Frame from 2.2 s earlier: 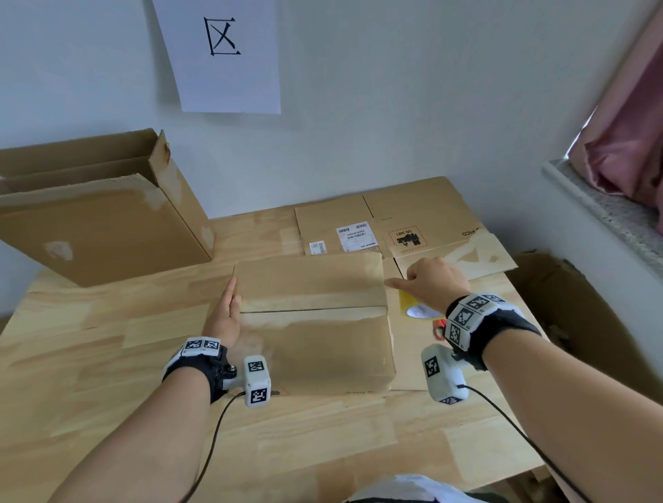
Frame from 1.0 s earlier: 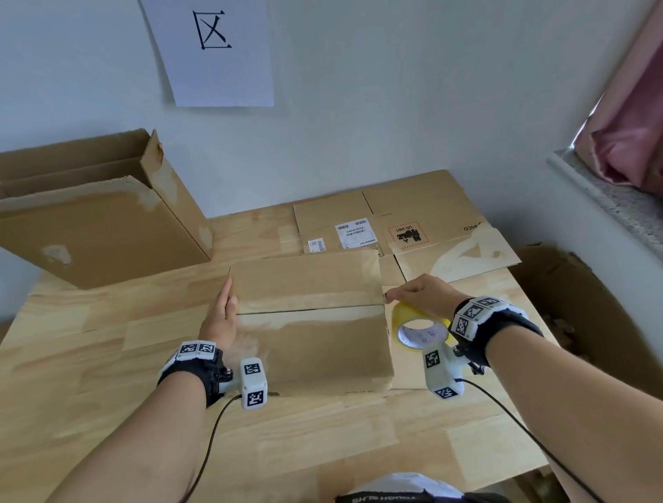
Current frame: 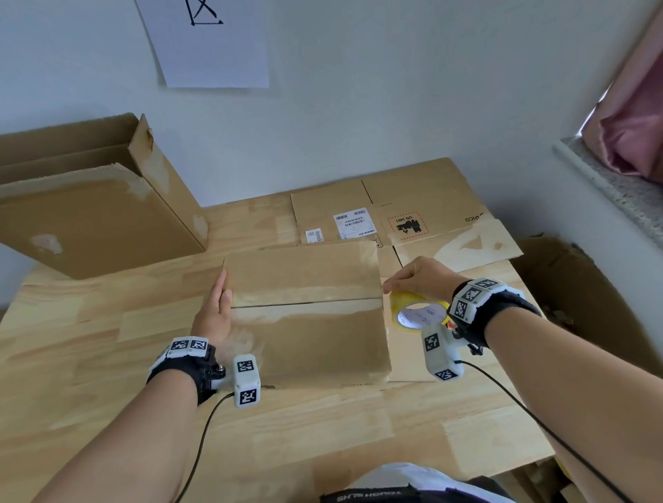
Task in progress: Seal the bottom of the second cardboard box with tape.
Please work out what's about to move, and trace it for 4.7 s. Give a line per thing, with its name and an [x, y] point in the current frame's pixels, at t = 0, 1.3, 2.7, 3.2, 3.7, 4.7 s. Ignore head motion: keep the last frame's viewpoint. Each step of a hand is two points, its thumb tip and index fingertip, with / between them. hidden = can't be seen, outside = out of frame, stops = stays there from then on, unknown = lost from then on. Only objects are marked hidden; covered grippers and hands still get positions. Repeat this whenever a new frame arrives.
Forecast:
brown PICO cardboard box: [306, 313] [307, 315] [305, 322] [311, 323] [311, 320] [330, 317]
yellow tape roll: [418, 309] [415, 318] [416, 323] [423, 320] [426, 314] [427, 308]
left hand: [228, 289]/[225, 269] [231, 292]/[222, 276] [396, 337]/[376, 294] [396, 343]/[376, 294] [398, 341]/[375, 290] [412, 305]/[420, 284]
right hand: [381, 286]/[383, 291] [387, 290]/[408, 306] [389, 291]/[397, 305] [424, 305]/[419, 300] [422, 304]/[420, 302] [426, 300]/[414, 292]

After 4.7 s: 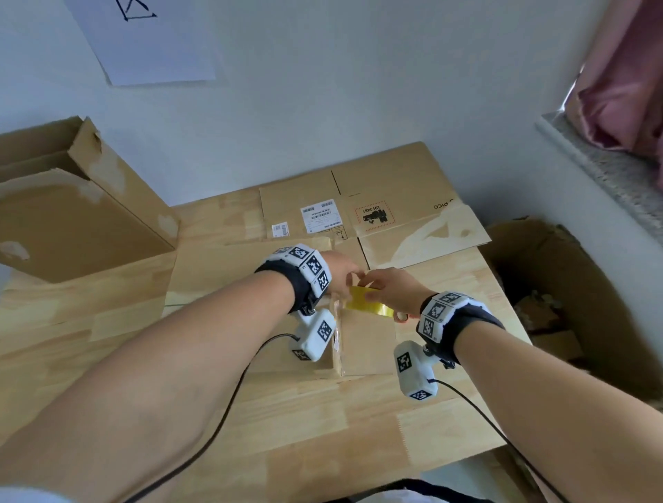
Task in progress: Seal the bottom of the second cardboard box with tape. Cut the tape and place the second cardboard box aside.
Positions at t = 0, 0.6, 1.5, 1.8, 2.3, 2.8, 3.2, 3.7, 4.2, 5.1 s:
yellow tape roll: [370, 301] [372, 299] [377, 298] [379, 291] [394, 297] [382, 298] [391, 299] [385, 300] [391, 298] [391, 300]
red-handled scissors: [400, 316] [401, 303] [423, 300] [417, 292] [434, 286] [428, 295] [439, 297] [429, 288] [450, 292] [378, 330]
left hand: [351, 299]/[365, 277] [366, 298]/[360, 292] [371, 296]/[365, 293] [369, 291]/[363, 286] [380, 300]/[381, 287] [352, 302]/[367, 284] [359, 303]/[376, 289] [360, 304]/[373, 288] [376, 299]/[377, 298] [375, 302]/[378, 301]
right hand: [367, 293]/[359, 286] [418, 304]/[414, 299] [417, 308]/[423, 306] [406, 289]/[396, 291] [418, 292]/[418, 288] [408, 288]/[401, 305] [416, 299]/[416, 296] [410, 303]/[416, 289] [435, 294]/[432, 293] [364, 323]/[363, 349]

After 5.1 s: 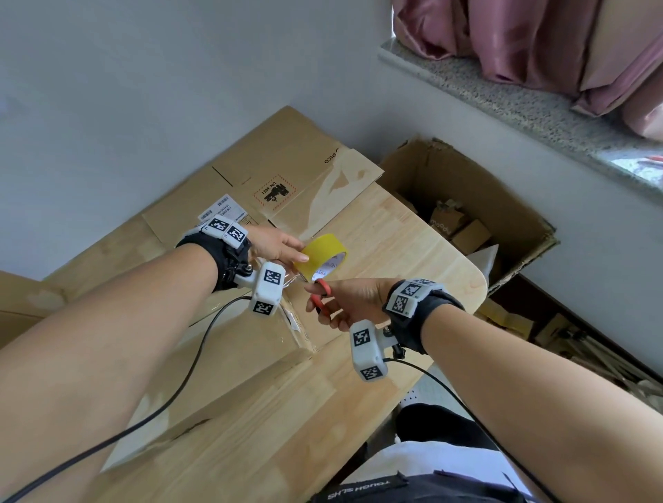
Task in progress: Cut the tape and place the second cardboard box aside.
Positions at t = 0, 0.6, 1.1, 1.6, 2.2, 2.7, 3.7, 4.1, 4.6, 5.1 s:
yellow tape roll: [321, 257] [323, 257] [323, 256] [324, 258] [327, 251] [324, 246] [327, 247] [368, 238] [375, 250] [375, 250]
red-handled scissors: [317, 287] [317, 290] [318, 290] [317, 288] [319, 283] [376, 278] [371, 285] stops
left hand: [307, 265]/[310, 264] [308, 262]/[312, 261] [307, 261]/[311, 260] [309, 263]/[310, 259] [311, 256]/[314, 258] [313, 251]/[310, 251] [312, 250]/[313, 251] [307, 238]/[314, 241] [309, 226]/[316, 236] [302, 239]/[310, 237]
right hand: [302, 288]/[313, 312] [306, 292]/[313, 306] [309, 301]/[314, 308] [307, 297]/[312, 306] [317, 293]/[312, 299] [369, 293]/[373, 294] [352, 225]/[334, 247] [363, 235]/[364, 235] [317, 237]/[316, 251] [290, 272]/[291, 273]

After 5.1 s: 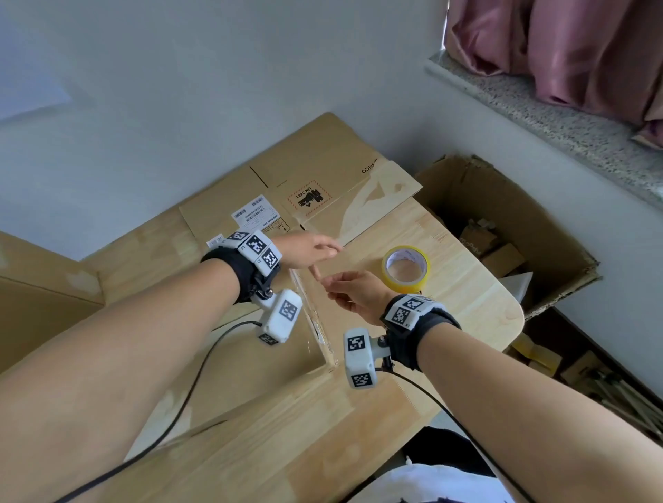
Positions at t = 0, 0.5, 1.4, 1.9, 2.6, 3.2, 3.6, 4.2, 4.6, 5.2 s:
brown PICO cardboard box: [236, 344] [236, 344] [221, 335] [225, 334] [222, 342] [215, 343] [205, 346] [203, 350] [197, 354] [205, 357]
left hand: [340, 252]/[346, 250] [287, 282]/[296, 273] [288, 313]/[306, 297] [288, 313]/[303, 299] [276, 270]/[320, 259] [167, 352]/[97, 345] [104, 366]/[95, 348] [107, 365]/[119, 352] [107, 364]/[118, 350] [107, 372]/[127, 375]
right hand: [323, 284]/[325, 285] [320, 287]/[322, 289] [309, 294]/[308, 295] [307, 299]/[311, 301] [350, 288]/[344, 294] [265, 305]/[287, 305] [268, 314]/[279, 311] [180, 374]/[156, 360] [253, 336]/[245, 307] [277, 323]/[289, 325]

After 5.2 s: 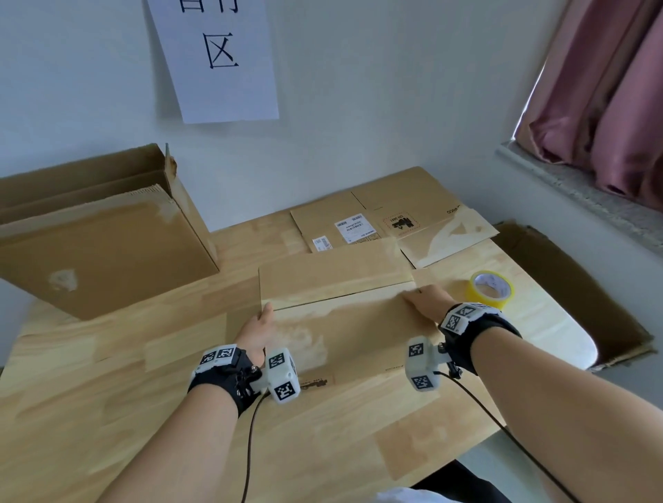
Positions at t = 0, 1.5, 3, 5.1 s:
brown PICO cardboard box: [340, 309] [345, 203] [320, 226] [345, 254]
left hand: [271, 298]/[266, 314] [257, 195]/[254, 170] [246, 267]/[252, 234] [306, 332]/[315, 291]
right hand: [408, 291]/[410, 299] [421, 161]/[429, 193] [389, 202]/[391, 215] [449, 244]/[450, 234]

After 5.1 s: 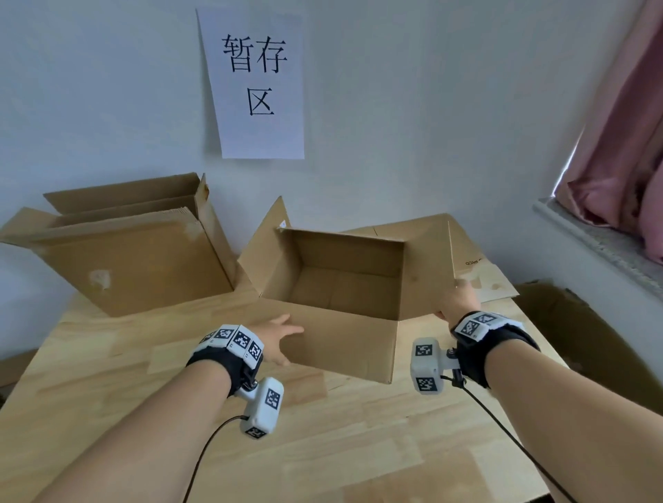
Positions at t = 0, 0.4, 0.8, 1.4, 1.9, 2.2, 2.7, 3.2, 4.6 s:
brown PICO cardboard box: [337, 290] [343, 292] [337, 293] [335, 289] [340, 286] [338, 284] [334, 287] [336, 284] [169, 341]
left hand: [285, 362]/[303, 323] [293, 338]/[314, 294] [298, 331]/[307, 307] [325, 261]/[339, 255] [318, 239]/[339, 206] [302, 239]/[323, 207] [260, 265]/[280, 241] [249, 260]/[268, 234] [199, 389]/[221, 362]
right hand: [443, 295]/[448, 285] [446, 298]/[442, 289] [393, 307]/[409, 316] [396, 311]/[400, 310] [392, 311]/[407, 310] [393, 307]/[404, 303] [410, 293]/[442, 303] [428, 283]/[429, 286] [266, 304]/[268, 307]

